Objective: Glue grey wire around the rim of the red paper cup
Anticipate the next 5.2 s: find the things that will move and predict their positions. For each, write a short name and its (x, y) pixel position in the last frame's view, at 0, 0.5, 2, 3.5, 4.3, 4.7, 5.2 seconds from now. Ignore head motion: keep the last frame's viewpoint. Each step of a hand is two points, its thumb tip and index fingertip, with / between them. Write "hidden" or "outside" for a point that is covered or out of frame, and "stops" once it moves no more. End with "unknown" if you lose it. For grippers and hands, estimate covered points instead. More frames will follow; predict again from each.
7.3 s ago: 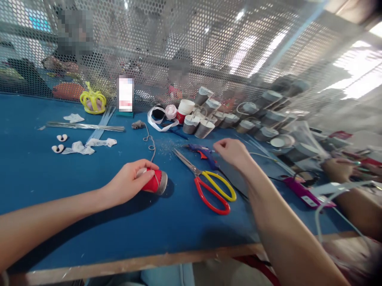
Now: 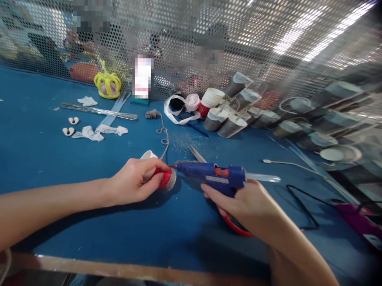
red paper cup: (162, 175) (162, 174) (165, 178) (166, 181) (168, 191) (167, 187) (169, 191)
grey wire string: (164, 136) (164, 136) (164, 137) (171, 150) (171, 156) stops
blue hot glue gun: (215, 176) (222, 182) (227, 158) stops
left hand: (160, 175)/(168, 173) (161, 172)/(169, 170) (163, 184)/(173, 182) (167, 173)/(170, 167) (167, 183)/(172, 180) (167, 179)/(171, 178) (165, 186)/(170, 184)
right hand: (201, 185)/(215, 203) (207, 190)/(218, 201) (180, 146)/(167, 166) (197, 152)/(198, 161) (184, 155)/(186, 162) (192, 152)/(194, 161) (180, 158)/(183, 167)

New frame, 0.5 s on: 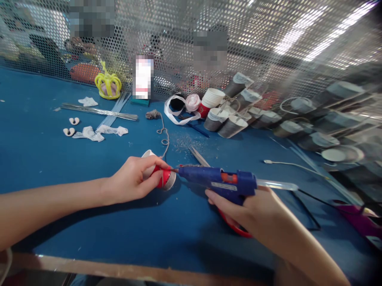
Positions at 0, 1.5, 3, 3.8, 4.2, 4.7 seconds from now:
red paper cup: (162, 174) (165, 178) (165, 181) (168, 191) (167, 187) (169, 191)
grey wire string: (164, 136) (163, 137) (171, 150) (171, 156) stops
blue hot glue gun: (222, 182) (227, 158) stops
left hand: (161, 172)/(169, 170) (163, 184)/(173, 182) (167, 173)/(170, 167) (167, 183)/(172, 180) (167, 179)/(171, 178) (165, 186)/(170, 184)
right hand: (207, 190)/(218, 202) (180, 146)/(167, 166) (197, 152)/(198, 161) (184, 155)/(186, 163) (192, 152)/(194, 161) (180, 158)/(183, 167)

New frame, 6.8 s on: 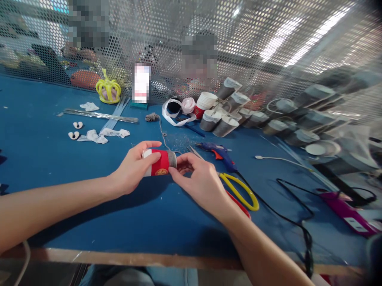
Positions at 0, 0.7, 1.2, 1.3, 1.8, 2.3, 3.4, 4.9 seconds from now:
red paper cup: (159, 163) (163, 162) (166, 170) (167, 172) (164, 173) stops
blue hot glue gun: (218, 153) (218, 153) (218, 153) (218, 153) (218, 153) (218, 151) (215, 173) (217, 176)
left hand: (160, 154)/(161, 145) (165, 150)/(165, 137) (171, 161)/(176, 154) (172, 163)/(178, 158) (169, 162)/(170, 164) (166, 162)/(169, 165) (164, 160)/(164, 164) (166, 164)/(167, 165)
right hand: (172, 168)/(173, 167) (177, 167)/(184, 169) (184, 152)/(173, 156) (181, 150)/(167, 153) (229, 124)/(213, 137) (221, 159)/(227, 158) (200, 182)/(213, 194) (210, 185)/(204, 192)

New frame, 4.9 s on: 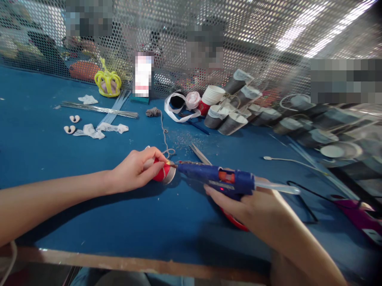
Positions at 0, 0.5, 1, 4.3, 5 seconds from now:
blue hot glue gun: (221, 180) (222, 178) (221, 174) (222, 176) (227, 173)
left hand: (164, 163)/(166, 164) (163, 167)/(167, 166) (161, 171)/(165, 171) (162, 171)/(167, 171) (162, 165)/(165, 164)
right hand: (212, 188)/(205, 195) (216, 191)/(207, 192) (208, 181)/(210, 191) (215, 185)/(209, 190) (213, 179)/(230, 200)

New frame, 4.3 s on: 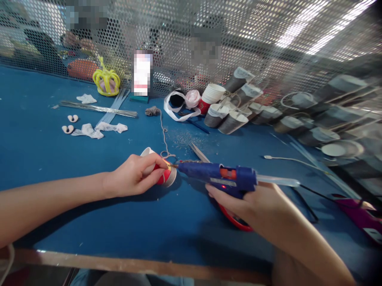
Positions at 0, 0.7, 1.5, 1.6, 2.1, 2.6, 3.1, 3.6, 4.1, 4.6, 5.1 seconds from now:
red paper cup: (161, 171) (161, 169) (160, 169) (160, 170) (163, 177) (165, 179) (164, 183) (167, 189) (167, 189) (167, 188) (161, 176)
grey wire string: (165, 138) (165, 138) (165, 138) (165, 138) (163, 139) (178, 138) (179, 140) (175, 148) (172, 149) (169, 147) (166, 141)
blue hot glue gun: (222, 176) (227, 173) (229, 144) (224, 146) (232, 156) stops
left hand: (161, 171)/(166, 171) (161, 165)/(164, 164) (161, 178)/(167, 178) (161, 180)/(167, 180) (163, 193)/(169, 192) (165, 173)/(170, 169) (168, 172)/(170, 169) (167, 183)/(172, 177) (164, 186)/(173, 178) (163, 185)/(169, 179) (162, 160)/(164, 155)
right hand: (215, 185)/(209, 190) (213, 180)/(230, 201) (226, 146)/(233, 155) (225, 147)/(232, 156) (171, 147)/(155, 167) (198, 142)/(193, 150) (199, 141)/(197, 150) (188, 146)/(188, 155) (180, 153)/(181, 164) (170, 159)/(175, 170) (169, 169)/(169, 169)

